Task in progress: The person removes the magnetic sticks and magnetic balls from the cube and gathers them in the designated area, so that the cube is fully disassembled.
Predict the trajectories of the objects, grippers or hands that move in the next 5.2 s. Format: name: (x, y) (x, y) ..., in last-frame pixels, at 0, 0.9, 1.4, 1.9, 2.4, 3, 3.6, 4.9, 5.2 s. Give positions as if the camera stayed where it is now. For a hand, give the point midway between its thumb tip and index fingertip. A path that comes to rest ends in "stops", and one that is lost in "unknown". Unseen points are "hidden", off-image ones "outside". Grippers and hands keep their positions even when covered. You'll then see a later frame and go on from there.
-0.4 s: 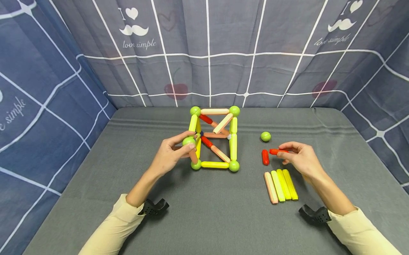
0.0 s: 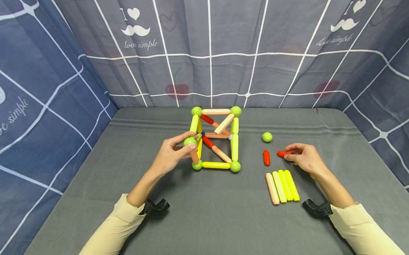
short red magnetic stick: (285, 154) (277, 159) stops
short light-green magnetic stick: (236, 125) (236, 125) (236, 125) (236, 125) (236, 125) (239, 126) (239, 126) (269, 136) (279, 145)
right hand: (285, 155) (276, 155) (274, 148) (246, 132) (233, 125) (237, 124) (237, 124) (266, 134) (276, 143)

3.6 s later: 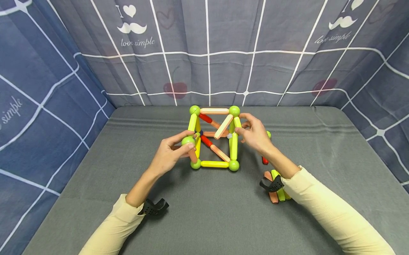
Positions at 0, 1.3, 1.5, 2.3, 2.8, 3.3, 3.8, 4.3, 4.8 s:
short light-green magnetic stick: (238, 125) (267, 135) (277, 143) (279, 157) stops
right hand: (235, 122) (264, 133) (274, 142) (277, 155) (277, 154) (252, 145) (230, 153) (231, 156) (232, 151)

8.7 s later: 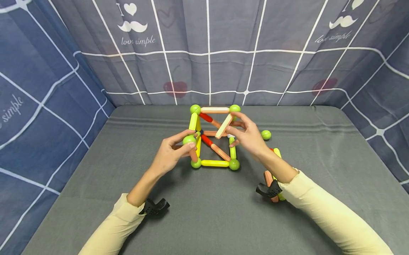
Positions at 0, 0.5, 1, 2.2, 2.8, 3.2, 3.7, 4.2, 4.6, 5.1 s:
long peach magnetic stick: (224, 126) (225, 126) (226, 131) (294, 159) (302, 178) (304, 181) (302, 176) stops
green magnetic ball: (189, 142) (189, 142) (189, 142) (189, 142) (189, 142) (189, 142) (189, 142) (189, 142) (193, 143) (203, 154)
long peach magnetic stick: (194, 155) (194, 155) (194, 155) (194, 155) (194, 155) (194, 155) (194, 155) (194, 155) (196, 156) (206, 166)
left hand: (193, 139) (194, 139) (193, 139) (194, 139) (195, 139) (194, 139) (195, 140) (196, 141) (196, 141) (202, 151)
right hand: (227, 119) (224, 117) (225, 120) (290, 151) (303, 169) (301, 174) (301, 171) (256, 167) (238, 167) (239, 162)

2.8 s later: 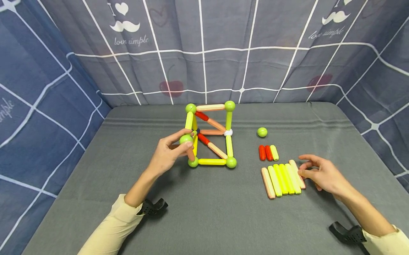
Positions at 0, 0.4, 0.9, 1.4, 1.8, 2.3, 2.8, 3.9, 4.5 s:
magnetic stick-and-ball cube: (210, 136) (210, 136) (210, 136) (211, 136) (210, 136) (210, 140) (205, 145) (210, 150) (211, 150)
green magnetic ball: (186, 140) (186, 140) (186, 140) (186, 140) (188, 142) (199, 153) (210, 163) (236, 156) (240, 157)
long peach magnetic stick: (190, 154) (190, 154) (190, 154) (190, 154) (192, 155) (202, 165) (211, 174) (231, 167) (235, 163)
short blue magnetic stick: hidden hidden hidden hidden hidden hidden (199, 160) (220, 161) (226, 161)
left hand: (190, 138) (190, 138) (191, 139) (192, 140) (192, 140) (198, 150) (174, 133) (187, 150) (190, 155)
right hand: (299, 166) (297, 171) (297, 168) (252, 165) (234, 165) (235, 160) (237, 156) (231, 137) (237, 139)

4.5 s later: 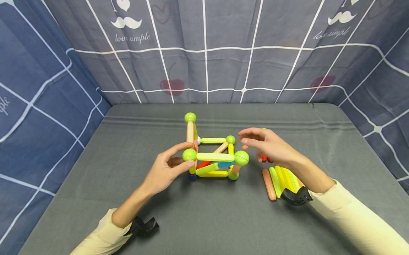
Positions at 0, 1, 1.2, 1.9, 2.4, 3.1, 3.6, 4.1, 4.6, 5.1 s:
green magnetic ball: (242, 158) (242, 156) (242, 156) (243, 154) (253, 144) (278, 128) (276, 132) stops
right hand: (239, 140) (234, 158) (234, 158) (236, 155) (247, 143) (276, 127) (274, 131) (274, 129) (261, 138) (233, 169)

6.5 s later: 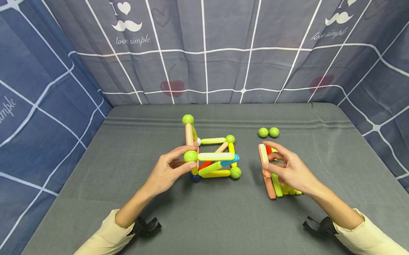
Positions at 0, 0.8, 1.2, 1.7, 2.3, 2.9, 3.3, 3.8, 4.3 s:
long peach magnetic stick: (265, 160) (304, 172) (306, 177) stops
short blue magnetic stick: (230, 161) (230, 161) (230, 161) (230, 161) (230, 161) (230, 161) (230, 160) (233, 160) (245, 156)
right hand: (262, 155) (300, 164) (302, 170) (301, 170) (293, 165) (234, 166) (224, 163) (227, 164) (239, 158)

